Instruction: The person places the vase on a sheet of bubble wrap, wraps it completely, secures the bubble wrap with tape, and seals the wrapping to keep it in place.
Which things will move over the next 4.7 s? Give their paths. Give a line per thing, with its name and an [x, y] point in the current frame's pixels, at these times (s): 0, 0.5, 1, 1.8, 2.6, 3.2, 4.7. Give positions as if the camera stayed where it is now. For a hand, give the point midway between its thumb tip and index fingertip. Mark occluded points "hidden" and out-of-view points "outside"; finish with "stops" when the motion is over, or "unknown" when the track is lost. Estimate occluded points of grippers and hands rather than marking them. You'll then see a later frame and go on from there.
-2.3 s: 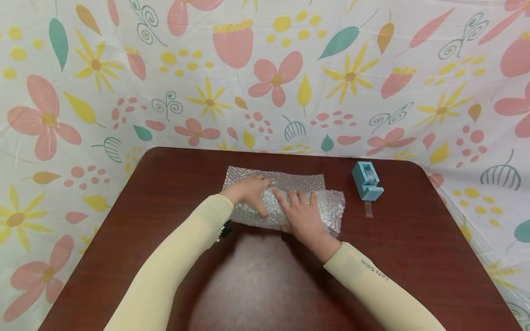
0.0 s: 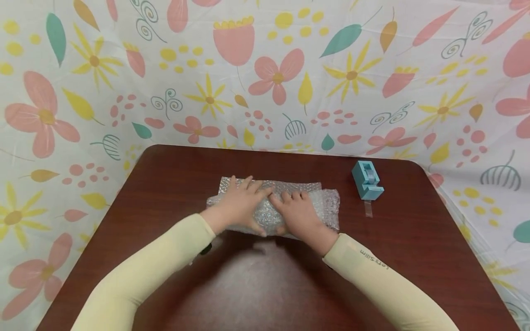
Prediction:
left hand: [278, 207] [269, 212] [270, 209] [266, 204] [269, 208] [273, 212] [273, 214]
right hand: [281, 214] [278, 211] [280, 210] [287, 208] [296, 206] [297, 212] [297, 218]

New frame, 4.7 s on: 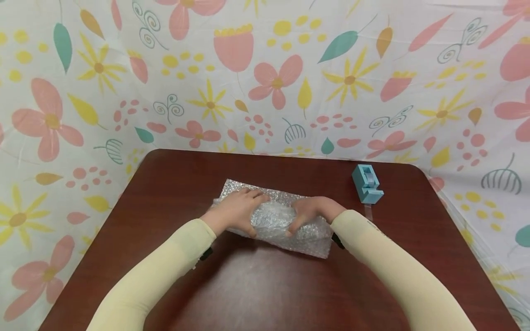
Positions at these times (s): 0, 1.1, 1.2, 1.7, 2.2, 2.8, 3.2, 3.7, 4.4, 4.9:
vase wrapped in bubble wrap: [275, 218] [277, 216] [277, 217] [278, 217] [273, 217] [275, 215] [275, 215] [274, 212] [270, 209] [271, 207]
left hand: [273, 217] [274, 206] [274, 206] [274, 206] [274, 205] [274, 204] [274, 203] [276, 201] [277, 197] [283, 181]
right hand: [296, 220] [299, 213] [298, 214] [301, 208] [279, 223] [271, 222] [272, 218] [272, 216] [274, 212] [273, 206]

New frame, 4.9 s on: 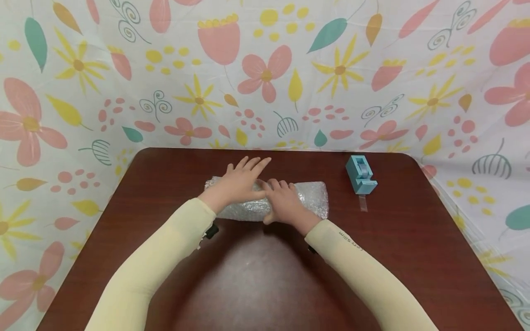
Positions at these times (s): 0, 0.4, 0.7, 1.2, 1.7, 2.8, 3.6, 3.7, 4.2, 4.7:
vase wrapped in bubble wrap: [265, 203] [264, 199] [264, 197] [264, 195] [264, 194] [262, 190] [260, 190] [260, 190] [260, 189] [266, 187]
left hand: [276, 177] [268, 197] [268, 207] [271, 199] [270, 198] [268, 191] stops
right hand: [267, 202] [268, 198] [269, 194] [270, 191] [269, 187] [268, 182] [269, 180] [269, 179] [270, 179] [277, 186]

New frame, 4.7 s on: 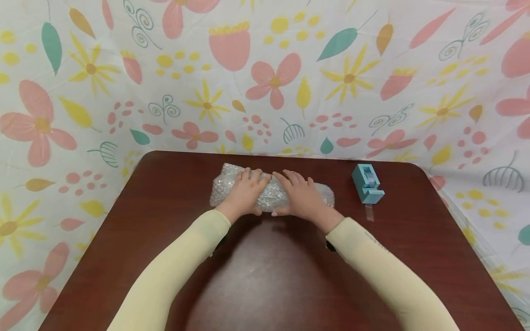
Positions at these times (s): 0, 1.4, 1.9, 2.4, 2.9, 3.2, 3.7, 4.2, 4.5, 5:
vase wrapped in bubble wrap: [272, 193] [273, 192] [274, 196] [275, 207] [277, 211] [275, 212] [276, 210] [276, 208] stops
left hand: [276, 194] [278, 189] [279, 192] [280, 201] [281, 203] [281, 203] [281, 203] [281, 199] [281, 199] [284, 196]
right hand: [282, 192] [288, 204] [289, 208] [287, 212] [286, 215] [286, 213] [287, 212] [287, 209] [287, 207] [289, 205]

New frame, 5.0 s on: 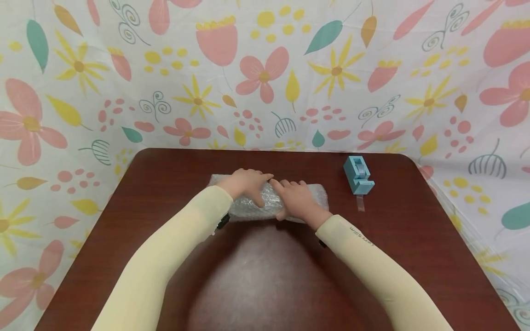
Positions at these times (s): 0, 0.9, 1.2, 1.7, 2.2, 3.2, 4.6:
left hand: [276, 189] [271, 199] [271, 198] [273, 196] [271, 190] stops
right hand: [282, 198] [282, 193] [282, 191] [282, 188] [282, 187] [281, 183] [284, 197]

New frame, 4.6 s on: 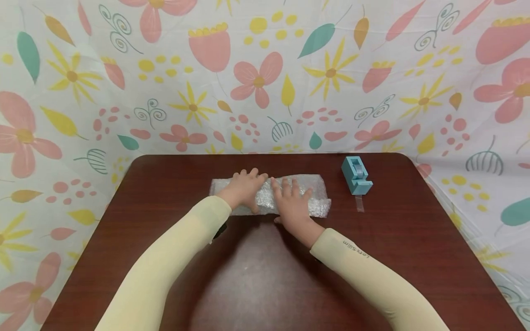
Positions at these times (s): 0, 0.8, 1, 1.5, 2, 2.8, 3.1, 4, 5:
vase wrapped in bubble wrap: [268, 196] [269, 196] [269, 196] [269, 197] [265, 200] [263, 206] [264, 209] [270, 217] [272, 216]
left hand: [273, 193] [272, 193] [272, 194] [273, 195] [270, 196] [266, 203] [265, 205] [265, 202] [293, 239]
right hand: [282, 200] [284, 198] [284, 196] [285, 191] [281, 187] [279, 185] [281, 188] [281, 191] [280, 194]

